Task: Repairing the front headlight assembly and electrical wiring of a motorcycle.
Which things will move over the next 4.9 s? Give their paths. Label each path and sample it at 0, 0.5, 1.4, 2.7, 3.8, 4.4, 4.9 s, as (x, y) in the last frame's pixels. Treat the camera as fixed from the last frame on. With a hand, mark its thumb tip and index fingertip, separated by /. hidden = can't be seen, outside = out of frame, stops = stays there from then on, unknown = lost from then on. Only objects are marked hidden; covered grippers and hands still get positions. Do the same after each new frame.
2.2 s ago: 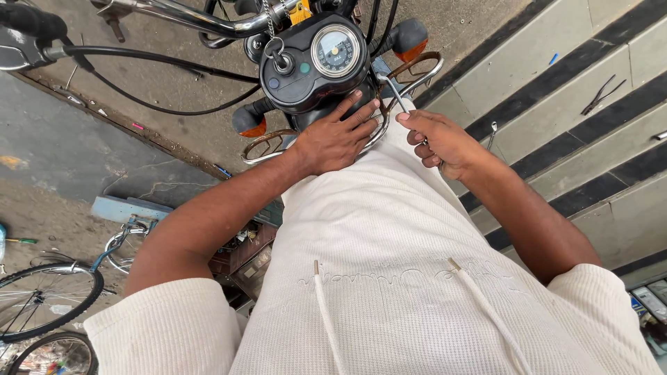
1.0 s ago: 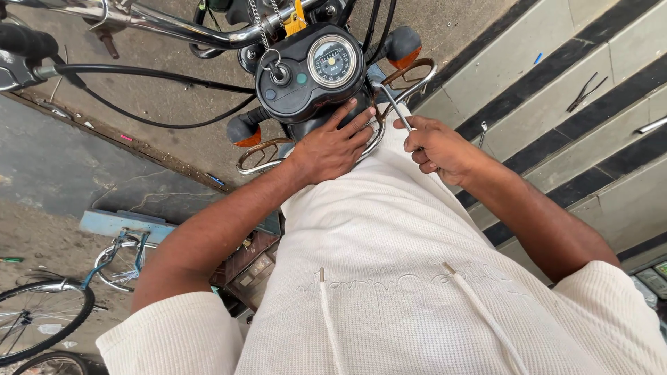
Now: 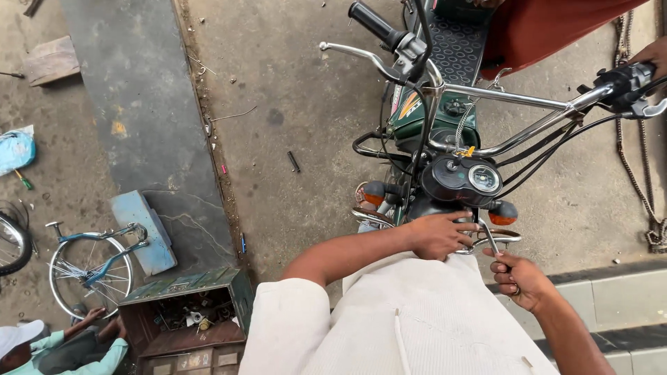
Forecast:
steel ring spanner: (493, 244) (520, 230) (478, 315) outside hidden (500, 369) (500, 369)
left hand: (446, 260)/(452, 249) (443, 252)/(454, 248) (446, 249)/(456, 222) (395, 195)/(406, 172) (451, 283)/(453, 261) outside/(429, 367) outside
right hand: (501, 255)/(486, 254) (521, 249)/(519, 246) outside/(496, 369) outside outside outside outside

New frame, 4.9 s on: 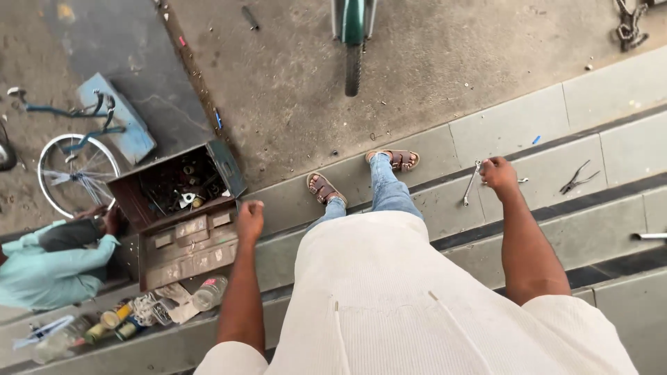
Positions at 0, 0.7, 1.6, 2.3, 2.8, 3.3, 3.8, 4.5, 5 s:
left hand: (263, 202)/(258, 205) (284, 213)/(279, 211) (361, 118)/(352, 117) (421, 50)/(416, 52) outside outside outside outside outside
right hand: (483, 162)/(482, 165) (423, 196)/(428, 196) (476, 214)/(476, 216) (504, 139)/(502, 142) outside outside outside outside outside

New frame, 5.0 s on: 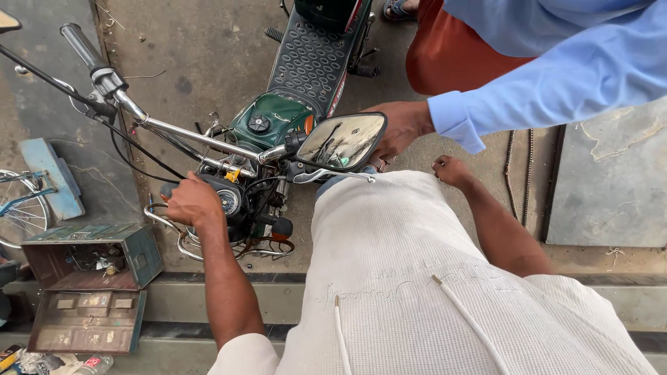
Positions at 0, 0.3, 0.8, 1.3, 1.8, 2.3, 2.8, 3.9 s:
left hand: (192, 172)/(194, 194) (199, 173)/(198, 195) (209, 186)/(194, 184) (209, 184)/(192, 181) (285, 266)/(268, 259) (336, 328)/(329, 325) (399, 290)/(393, 284) (395, 251)/(386, 242)
right hand: (433, 163)/(436, 164) (427, 159)/(429, 160) (422, 172)/(424, 173) (432, 183)/(434, 184) (431, 242)/(434, 241) (468, 295)/(469, 293) (523, 300)/(522, 297) (501, 348)/(496, 345)

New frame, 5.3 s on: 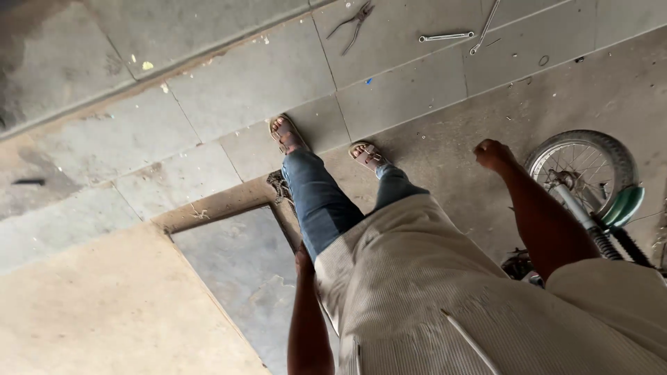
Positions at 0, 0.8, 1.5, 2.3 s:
dark metal pliers: (355, 23) (347, 50) (508, 275) (547, 328)
left hand: (304, 239)/(307, 239) (276, 174)/(274, 168) (398, 161)/(398, 154) (526, 293)/(502, 283)
right hand: (470, 150)/(473, 151) (348, 59)/(356, 60) (456, 259)/(444, 261) (505, 285)/(501, 275)

